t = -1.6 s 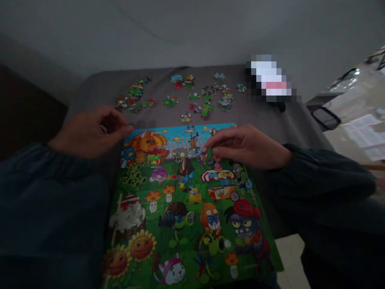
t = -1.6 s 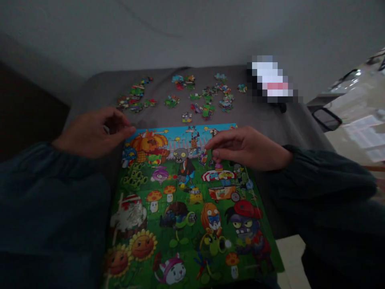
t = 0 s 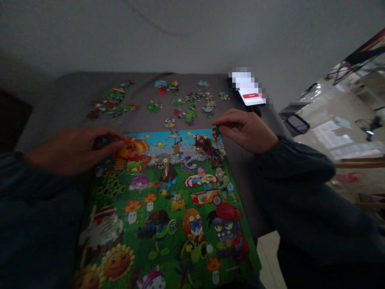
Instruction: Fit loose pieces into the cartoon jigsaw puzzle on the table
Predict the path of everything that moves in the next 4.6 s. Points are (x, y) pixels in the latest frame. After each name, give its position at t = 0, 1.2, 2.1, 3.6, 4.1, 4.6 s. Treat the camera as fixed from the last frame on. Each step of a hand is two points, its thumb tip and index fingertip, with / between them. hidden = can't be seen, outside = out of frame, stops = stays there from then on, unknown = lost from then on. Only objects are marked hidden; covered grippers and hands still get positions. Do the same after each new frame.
green jigsaw piece with peashooter detail: (217, 130) (175, 224) (181, 234) (172, 228) stops
right hand: (218, 130)/(209, 127) (179, 223)/(174, 227) (184, 235)/(176, 235) (179, 251)/(183, 239) (205, 132)/(198, 129) (179, 117)/(172, 109)

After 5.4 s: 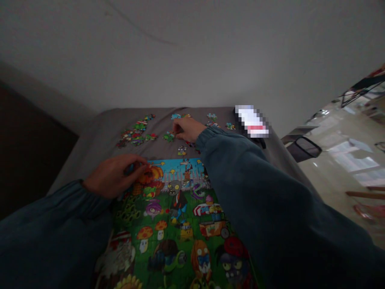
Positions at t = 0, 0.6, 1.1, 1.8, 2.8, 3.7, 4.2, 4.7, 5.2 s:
blue-gray multicolored jigsaw piece: (171, 136) (178, 142) (186, 168) (188, 171) (187, 176) stops
left hand: (148, 169)/(147, 167) (150, 170)/(150, 169) (152, 174)/(152, 172) (152, 175)/(150, 174) (152, 176)/(152, 173) (152, 178)/(154, 175) stops
right hand: (177, 137)/(172, 132) (181, 142)/(178, 141) (185, 171)/(181, 167) (191, 173)/(186, 172) (193, 188)/(185, 180) (199, 161)/(193, 155) (203, 152)/(198, 149) (199, 145)/(197, 141) (201, 147)/(199, 142)

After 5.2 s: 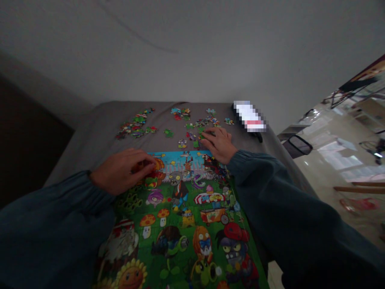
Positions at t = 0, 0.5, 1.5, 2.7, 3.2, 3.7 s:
small green jigsaw piece: (201, 131) (200, 131) (205, 140) stops
right hand: (201, 140)/(199, 135) (200, 142)/(196, 138) (188, 239)/(186, 218) (187, 258)/(175, 226) (210, 164)/(202, 150) (216, 129)/(217, 122)

